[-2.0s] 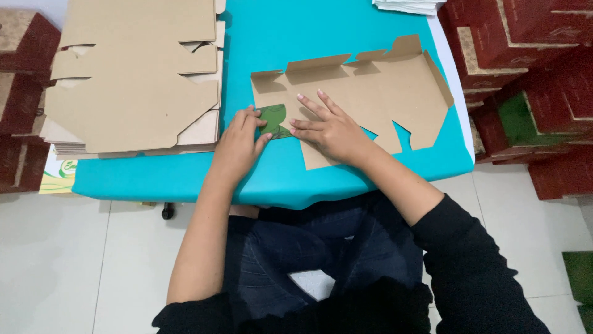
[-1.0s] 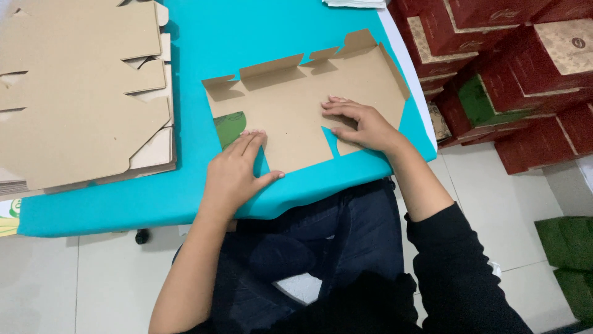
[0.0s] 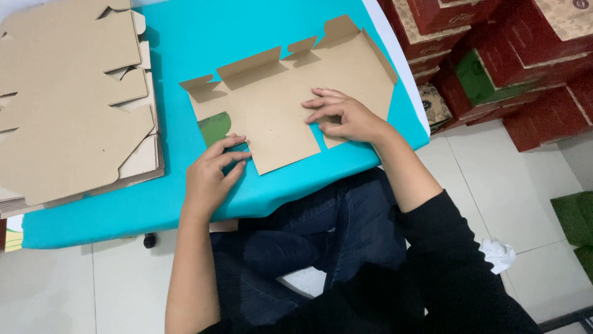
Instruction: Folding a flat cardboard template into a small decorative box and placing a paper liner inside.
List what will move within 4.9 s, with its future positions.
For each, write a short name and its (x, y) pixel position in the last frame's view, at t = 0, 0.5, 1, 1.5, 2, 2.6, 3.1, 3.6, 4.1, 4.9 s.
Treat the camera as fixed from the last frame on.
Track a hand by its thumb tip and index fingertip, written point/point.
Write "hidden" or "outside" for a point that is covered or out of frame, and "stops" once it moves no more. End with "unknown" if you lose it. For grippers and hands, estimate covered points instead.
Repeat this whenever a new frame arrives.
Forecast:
green patterned cardboard box: (290, 98) (290, 103) (290, 101) (287, 87) (286, 90) (295, 90) (284, 89) (279, 91) (272, 89) (275, 86)
left hand: (240, 163)/(251, 155) (251, 161)/(244, 152) (245, 153)/(240, 152) (256, 160)/(247, 135) (263, 153)/(250, 141) (281, 152)/(264, 138) (283, 121)/(279, 116) (280, 120)/(275, 122) (272, 120)/(273, 124) (301, 131)/(289, 117)
right hand: (322, 128)/(310, 122) (318, 128)/(315, 129) (316, 130)/(304, 123) (293, 116)/(306, 115) (270, 152)/(254, 133) (359, 119)/(350, 96) (343, 135)/(337, 115) (321, 124)/(325, 116) (322, 121)/(318, 116) (313, 110)/(323, 112)

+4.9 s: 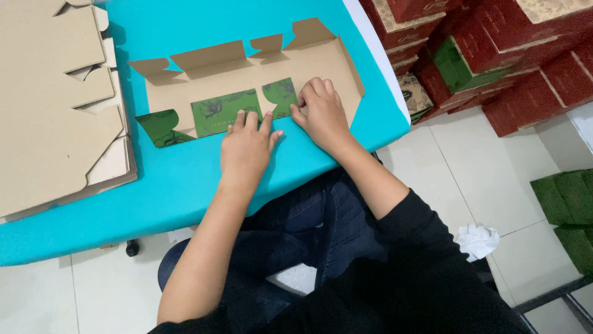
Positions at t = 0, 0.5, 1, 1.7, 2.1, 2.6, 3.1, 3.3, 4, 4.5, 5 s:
green patterned cardboard box: (252, 83) (255, 86) (262, 88) (270, 90) (259, 94) (257, 92) (256, 92) (258, 92) (258, 97) (247, 101) (234, 84)
left hand: (281, 129)/(269, 116) (296, 143)/(267, 119) (296, 142)/(281, 113) (320, 134)/(308, 112) (322, 127)/(303, 111) (322, 110)/(307, 109) (324, 111)/(307, 105) (325, 110)/(307, 104) (319, 156)/(311, 134) (186, 159)/(143, 131) (224, 118)/(220, 110)
right hand: (293, 107)/(303, 109) (300, 123)/(295, 113) (342, 127)/(331, 110) (375, 126)/(370, 77) (367, 119)/(360, 92) (358, 94)/(362, 91) (352, 94)/(350, 88) (336, 128)/(328, 103) (329, 133)/(324, 103) (344, 104)/(348, 60) (296, 96)/(291, 95)

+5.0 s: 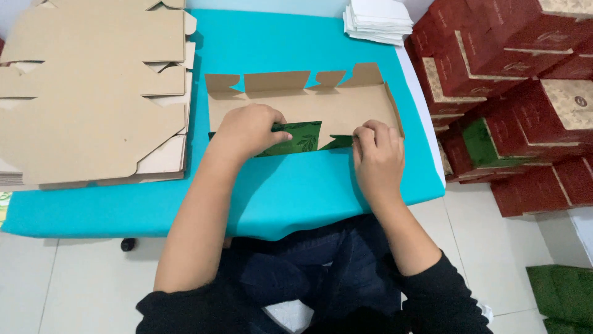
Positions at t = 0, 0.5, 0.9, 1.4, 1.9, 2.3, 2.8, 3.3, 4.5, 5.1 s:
left hand: (284, 138)/(280, 128) (289, 133)/(281, 143) (289, 135)/(279, 143) (287, 130)/(283, 144) (290, 132)/(284, 146) (290, 133)/(278, 150) (288, 135)/(292, 144) (286, 108)/(283, 104) (277, 128)/(267, 137) (290, 143)/(275, 137)
right hand: (357, 136)/(356, 134) (325, 129)/(327, 119) (323, 126)/(317, 117) (317, 128)/(308, 124) (313, 128)/(304, 126) (303, 134)/(295, 124) (301, 136)/(297, 131) (306, 141)/(299, 129) (309, 135)/(299, 130) (311, 137)/(302, 133)

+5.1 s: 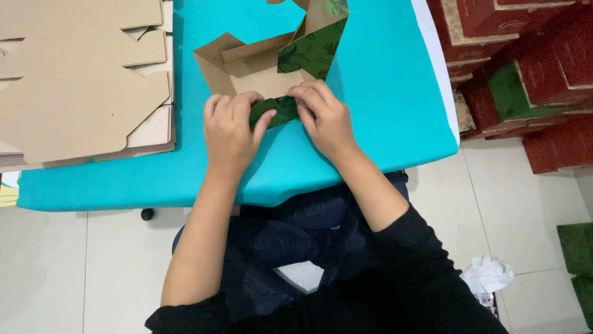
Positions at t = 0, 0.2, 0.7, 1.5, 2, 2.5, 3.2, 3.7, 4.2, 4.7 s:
green patterned cardboard box: (278, 65) (275, 64) (278, 63) (285, 62) (280, 62) (280, 63) (275, 64) (280, 47) (261, 35) (273, 32)
left hand: (277, 107)/(259, 102) (265, 102)/(246, 104) (275, 100)/(261, 93) (274, 104)/(267, 87) (272, 100)/(271, 100) (273, 101)/(272, 99) (215, 77)/(211, 60) (234, 80)/(221, 65) (245, 100)/(253, 90) (247, 78)/(244, 54)
right hand: (300, 98)/(288, 94) (300, 97)/(287, 93) (294, 98)/(289, 98) (294, 97)/(293, 96) (295, 98)/(294, 91) (291, 99)/(288, 99) (294, 99)/(284, 97) (287, 115)/(288, 95) (347, 56)/(336, 53) (299, 95)/(297, 71)

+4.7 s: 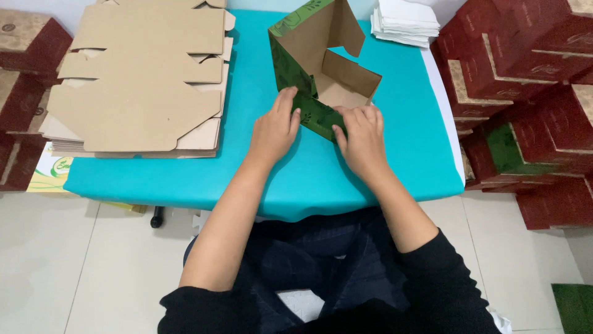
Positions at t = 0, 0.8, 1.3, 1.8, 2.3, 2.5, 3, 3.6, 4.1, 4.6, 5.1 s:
green patterned cardboard box: (322, 76) (300, 78) (305, 70) (307, 66) (311, 69) (310, 70) (313, 70) (311, 74) (311, 81) (313, 86) (311, 89)
left hand: (294, 108)/(295, 90) (265, 105)/(265, 105) (295, 113)/(296, 105) (316, 106)/(312, 102) (316, 106)/(317, 104) stops
right hand: (335, 127)/(336, 108) (336, 116)/(335, 110) (332, 109)/(331, 108) (339, 106)/(337, 95) (340, 105)/(333, 91) (339, 105)/(330, 97) (338, 104)/(332, 94) (337, 107)/(339, 104) (341, 105)/(333, 89) (333, 107)/(330, 95) (337, 110)/(336, 108)

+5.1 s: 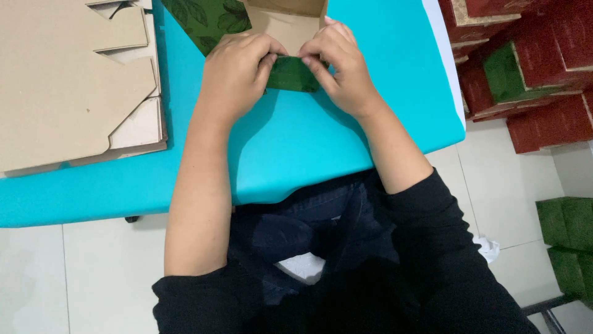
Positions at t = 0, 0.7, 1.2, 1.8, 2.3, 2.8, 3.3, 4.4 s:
green patterned cardboard box: (264, 32) (271, 28) (269, 28) (269, 32) (275, 34) (274, 26) (284, 25) outside
left hand: (273, 57)/(276, 52) (241, 86)/(263, 52) (251, 68)/(243, 67) (255, 64)/(256, 57) (265, 69)/(261, 61) (264, 66)/(264, 62) (248, 64)/(254, 56) (252, 52)/(236, 10)
right hand: (305, 59)/(303, 58) (300, 59)/(295, 51) (297, 61)/(292, 51) (299, 64)/(290, 59) (294, 64)/(287, 58) (293, 64)/(288, 59) (307, 50)/(312, 61) outside

